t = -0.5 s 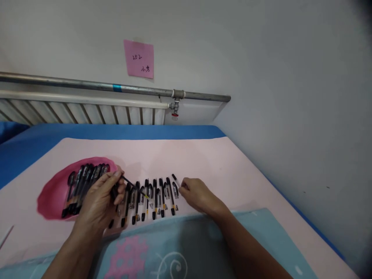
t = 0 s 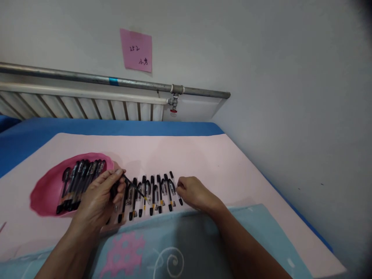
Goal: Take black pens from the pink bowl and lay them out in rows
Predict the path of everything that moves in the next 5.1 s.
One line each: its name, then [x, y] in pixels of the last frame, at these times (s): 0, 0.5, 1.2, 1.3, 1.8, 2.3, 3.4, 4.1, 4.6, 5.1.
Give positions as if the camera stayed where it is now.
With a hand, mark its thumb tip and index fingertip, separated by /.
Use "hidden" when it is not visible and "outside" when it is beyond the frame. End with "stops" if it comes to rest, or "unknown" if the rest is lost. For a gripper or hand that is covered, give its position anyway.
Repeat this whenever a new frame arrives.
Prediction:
thin black ink refill: [136, 188] [142, 193] [181, 185] [180, 189] [177, 191] [177, 192] [177, 191] [176, 190] stops
clear and black pen cap: [115, 191] [118, 194] hidden hidden hidden hidden hidden [143, 210] stops
left hand: [126, 172]/[123, 173] [132, 174]/[129, 176] [151, 186]/[152, 185] [152, 187]/[153, 186] [153, 188]/[153, 187] [152, 188]/[153, 186] [152, 188]/[152, 186] [152, 193]/[156, 184] stops
right hand: [180, 187]/[180, 192] [178, 183]/[177, 188] [179, 183]/[177, 179] [178, 183]/[176, 179] [174, 172]/[170, 169] [172, 173]/[169, 173] [179, 186]/[177, 188] [153, 203]/[150, 201] [188, 196]/[187, 200] [185, 193]/[185, 199]

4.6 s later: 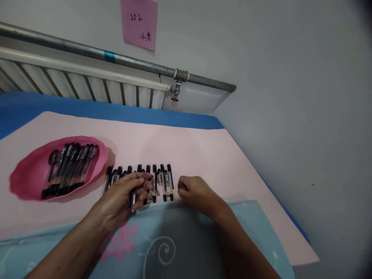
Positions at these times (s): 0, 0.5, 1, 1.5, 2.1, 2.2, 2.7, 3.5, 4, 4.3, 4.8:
clear and black pen cap: [134, 200] [135, 199] [146, 200] [177, 174] [173, 179] stops
black pen (clear barrel): hidden hidden hidden hidden hidden hidden hidden [144, 177] [147, 184] [145, 189] [143, 188]
clear and black pen cap: hidden hidden hidden hidden hidden hidden hidden hidden [90, 173] [95, 175] [105, 178]
left hand: [145, 181]/[150, 175] [145, 182]/[149, 174] [153, 178]/[155, 171] [129, 162]/[132, 157] [72, 142]/[85, 142] unknown
right hand: [184, 187]/[182, 191] [181, 185]/[180, 190] [150, 204]/[151, 206] [178, 178]/[180, 179] [178, 177]/[176, 181] [179, 175]/[177, 179] [179, 172]/[178, 176] [153, 200]/[153, 206] [152, 202]/[155, 210] [151, 204]/[145, 213] [146, 203]/[149, 204]

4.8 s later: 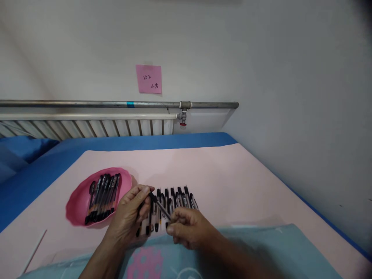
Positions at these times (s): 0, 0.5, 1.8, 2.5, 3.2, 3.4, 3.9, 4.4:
black pen (clear barrel): [164, 212] [166, 211] [169, 213] [171, 209] [204, 193] [205, 202] [205, 207] [201, 206]
thin black ink refill: hidden hidden hidden hidden hidden [143, 193] [186, 196] [195, 191]
clear and black pen cap: [133, 204] [141, 207] [142, 209] [142, 212] [126, 201] [122, 198] [160, 192] [177, 193]
right hand: [168, 227]/[171, 229] [171, 216]/[170, 221] [172, 212]/[168, 224] [171, 214]/[177, 221] [204, 195]/[203, 201] [207, 202]/[205, 204] [204, 201]/[200, 202] [197, 204]/[196, 202]

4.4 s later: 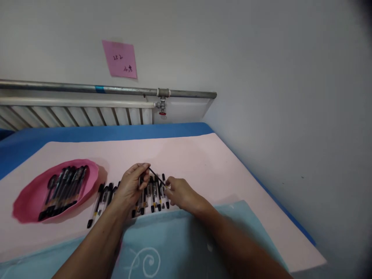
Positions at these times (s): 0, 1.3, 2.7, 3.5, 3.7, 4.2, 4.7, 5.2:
thin black ink refill: [158, 177] [165, 189] [165, 189] [165, 189] [165, 189] [165, 189] [165, 189] hidden
clear and black pen cap: [141, 181] [146, 188] [141, 187] [170, 175] stops
left hand: [150, 165]/[149, 166] [154, 175]/[157, 169] [148, 172]/[148, 166] [139, 164]/[140, 162] [117, 160]/[117, 157] [74, 176]/[74, 176] [83, 170]/[80, 175] [141, 168]/[140, 169]
right hand: [165, 189]/[165, 188] [165, 182]/[161, 182] [166, 191]/[164, 194] [170, 178]/[171, 177] [169, 178]/[170, 180] [170, 174]/[170, 177] [169, 176]/[170, 180] [158, 184]/[153, 191]

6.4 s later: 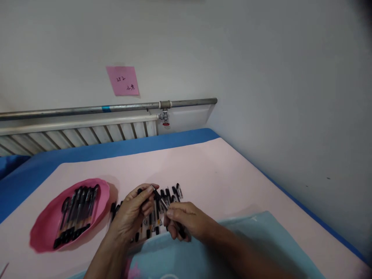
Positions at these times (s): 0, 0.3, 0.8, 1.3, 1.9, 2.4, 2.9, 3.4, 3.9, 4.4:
black pen (clear barrel): [169, 211] [168, 208] [164, 205] [164, 206] [165, 204] [168, 203] [181, 197] [189, 202] stops
thin black ink refill: hidden hidden hidden hidden hidden hidden [136, 184] [145, 189] [165, 202] [187, 194]
clear and black pen cap: [140, 192] [138, 192] [134, 191] [134, 191] [133, 191] [136, 193] [109, 192] [121, 193] [139, 196] [151, 201]
left hand: [153, 187]/[157, 186] [152, 186]/[154, 185] [146, 183]/[148, 182] [147, 182]/[149, 182] [145, 181]/[146, 180] [146, 184]/[146, 181] [125, 178]/[123, 179] [131, 181]/[130, 181] [151, 186]/[148, 188] [161, 190]/[163, 188]
right hand: [168, 211]/[167, 224] [166, 212]/[170, 218] [169, 206]/[166, 212] [168, 205]/[165, 214] [166, 210]/[168, 210] [169, 206]/[169, 209] [181, 201]/[179, 204] [189, 200]/[186, 198] [184, 195]/[181, 199] [185, 198]/[182, 196]

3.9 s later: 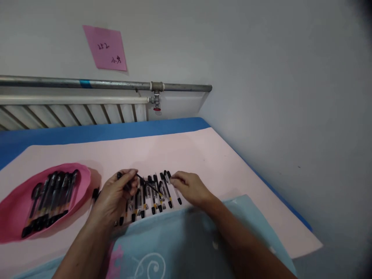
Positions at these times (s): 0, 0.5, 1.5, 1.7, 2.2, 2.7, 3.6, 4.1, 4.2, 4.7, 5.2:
thin black ink refill: [152, 187] [175, 180] hidden hidden [176, 186] stops
clear and black pen cap: [124, 181] [137, 186] [151, 194] [147, 193] [146, 192] [144, 192] [176, 174] [175, 182] stops
left hand: [137, 171]/[134, 173] [149, 176]/[150, 174] [153, 180]/[161, 176] [151, 178]/[160, 174] [150, 177]/[158, 174] [148, 177]/[156, 174] [153, 176]/[157, 172] unknown
right hand: [172, 181]/[169, 185] [173, 183]/[170, 181] [159, 196]/[150, 194] [158, 199]/[151, 200] [180, 183]/[177, 185] [184, 191]/[183, 196] [177, 181]/[178, 183] [181, 179]/[181, 183] stops

